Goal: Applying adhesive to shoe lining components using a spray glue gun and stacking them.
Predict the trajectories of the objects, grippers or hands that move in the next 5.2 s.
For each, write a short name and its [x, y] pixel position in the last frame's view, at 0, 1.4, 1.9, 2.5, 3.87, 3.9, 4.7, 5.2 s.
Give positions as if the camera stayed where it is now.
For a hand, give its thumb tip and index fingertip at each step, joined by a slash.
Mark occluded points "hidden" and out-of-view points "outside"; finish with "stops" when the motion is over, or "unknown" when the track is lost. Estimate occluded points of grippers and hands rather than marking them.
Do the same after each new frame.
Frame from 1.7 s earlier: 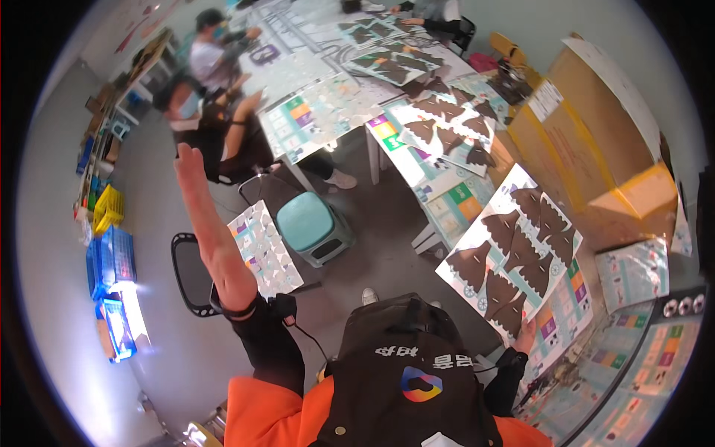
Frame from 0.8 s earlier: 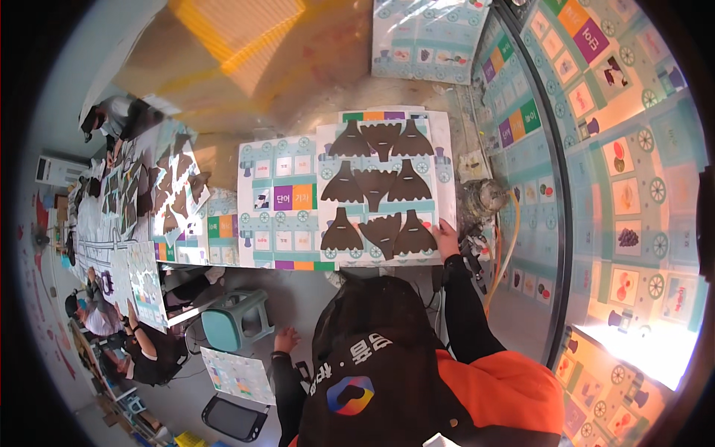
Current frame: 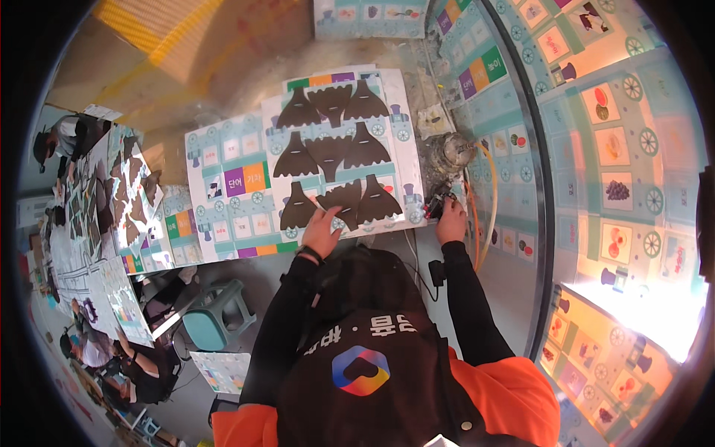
spray glue gun: [440, 201] [412, 217] [381, 228] [380, 233] [342, 224] [343, 223] [405, 150] [401, 151]
left hand: [339, 230]/[340, 208] [368, 225]/[376, 195] [339, 223]/[345, 202] [341, 222]/[348, 204] [300, 223]/[312, 198] [300, 223]/[313, 197] [368, 170]/[373, 139] [367, 171]/[372, 141]
right hand: [443, 220]/[448, 198] [409, 227]/[407, 227] [383, 240]/[380, 234] [379, 242]/[377, 241] [336, 232]/[336, 226] [337, 231]/[337, 226] [403, 160]/[400, 156] [401, 160]/[397, 159]

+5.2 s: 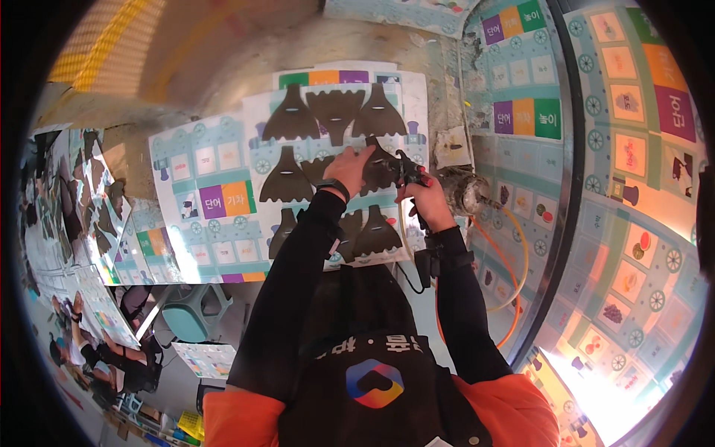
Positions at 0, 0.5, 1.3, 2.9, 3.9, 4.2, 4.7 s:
spray glue gun: [408, 172] [367, 194] [354, 203] [424, 122] [405, 130] [382, 126] [378, 128]
left hand: [362, 182]/[373, 148] [317, 183]/[324, 162] [303, 179]/[310, 155] [369, 127]/[377, 96] [338, 119]/[345, 98] [328, 121]/[334, 105] [325, 122]/[333, 105]
right hand: [408, 189]/[402, 182] [366, 210]/[362, 203] [354, 221]/[347, 213] [420, 142]/[416, 136] [401, 144]/[395, 138] [381, 142]/[378, 139] [380, 144]/[376, 143]

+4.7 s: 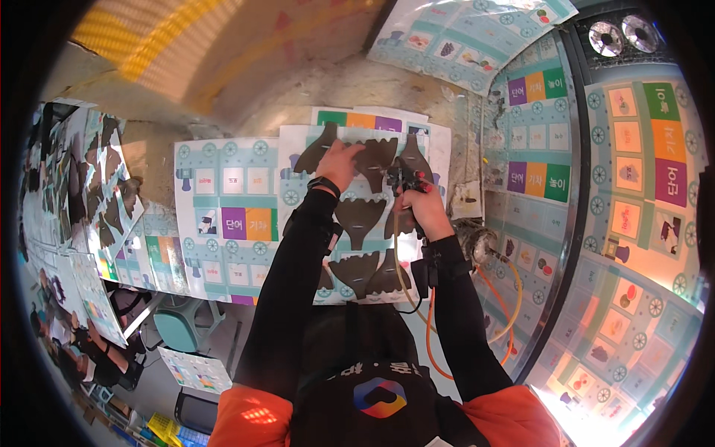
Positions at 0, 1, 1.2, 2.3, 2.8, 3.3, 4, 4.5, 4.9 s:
spray glue gun: [406, 179] [369, 153] [370, 178] [464, 233] hidden hidden hidden hidden hidden
left hand: [353, 163]/[362, 148] [317, 162]/[333, 132] [314, 167]/[311, 141] [238, 393]/[227, 403] [225, 437]/[226, 420] [261, 381]/[263, 384] [279, 350]/[282, 349] [261, 328]/[262, 322] [266, 358]/[265, 359]
right hand: [406, 194]/[402, 192] [364, 172]/[361, 169] [374, 197]/[374, 185] [457, 244]/[471, 237] [424, 259]/[410, 247] [306, 403]/[301, 384] [409, 296]/[409, 289] [398, 265]/[397, 258] [399, 250]/[397, 244]

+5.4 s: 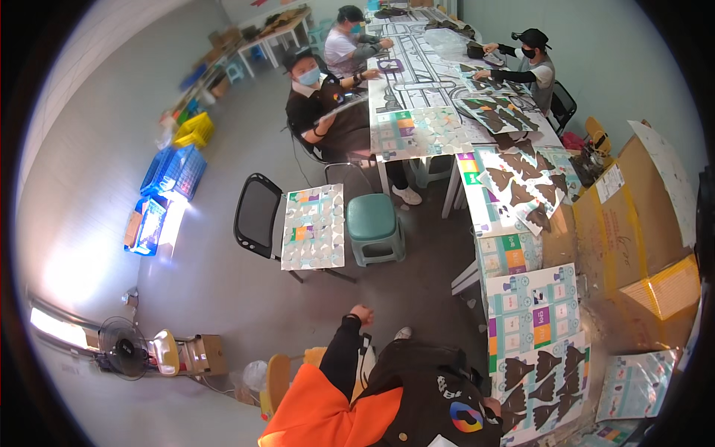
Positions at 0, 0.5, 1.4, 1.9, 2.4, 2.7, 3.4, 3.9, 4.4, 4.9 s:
white backing sheet: [342, 108] [342, 108] [348, 150] [338, 152] [402, 170] [447, 181] [450, 187] [573, 164] [676, 169] [676, 189]
left hand: [373, 309]/[374, 310] [371, 223]/[373, 235] [338, 195]/[331, 194] [340, 212]/[338, 206] [347, 251]/[341, 245] [376, 253]/[375, 243] [378, 257]/[376, 240] [483, 208]/[483, 188] [653, 189]/[652, 168] [659, 207]/[657, 207]
right hand: [483, 399]/[481, 401] [482, 405]/[479, 407] [474, 422]/[477, 424] [560, 356]/[555, 354] [682, 239]/[676, 235] [667, 214]/[664, 212] [668, 194]/[672, 194] unknown

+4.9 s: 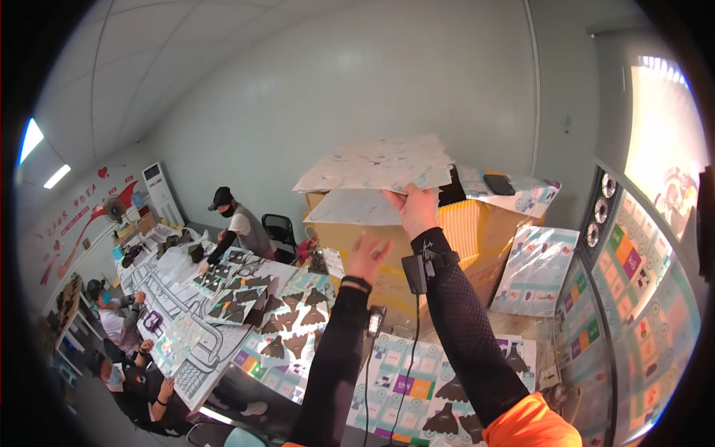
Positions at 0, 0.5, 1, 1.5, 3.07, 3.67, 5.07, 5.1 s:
stack of white backing sheets: [378, 165] [378, 186] [379, 194] stops
left hand: [367, 235]/[369, 233] [307, 412]/[314, 407] outside outside outside [230, 445]/[192, 438] outside outside
right hand: [406, 185]/[407, 173] [402, 199]/[403, 189] [405, 287]/[407, 297] outside outside/[467, 446] [455, 437]/[460, 432] [319, 421]/[301, 385] [317, 432]/[296, 398]

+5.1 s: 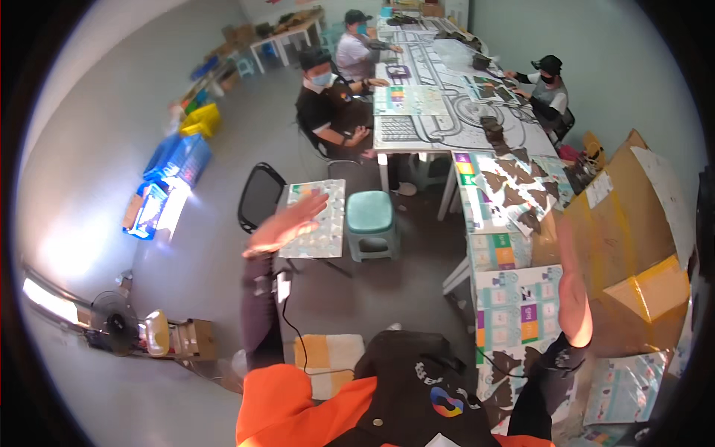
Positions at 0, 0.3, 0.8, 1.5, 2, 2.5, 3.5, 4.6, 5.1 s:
printed board with nine brown lining pieces: [516, 383] [516, 383] [516, 383] [517, 388] [519, 382] [525, 368] [510, 141] [501, 127] [506, 127]
left hand: [310, 213]/[320, 190] [299, 240]/[310, 249] [349, 301]/[351, 306] [380, 302]/[377, 305] [357, 316]/[355, 318] [371, 302]/[369, 306] [334, 292]/[334, 288] [351, 235]/[349, 237] [349, 221]/[349, 226]
right hand: [559, 270]/[558, 231] [632, 358]/[575, 348] [466, 362]/[470, 356] [487, 427]/[484, 435] [494, 427]/[502, 424] [497, 423]/[506, 421] [515, 175]/[521, 173] [508, 150]/[513, 152] [540, 238]/[540, 244]

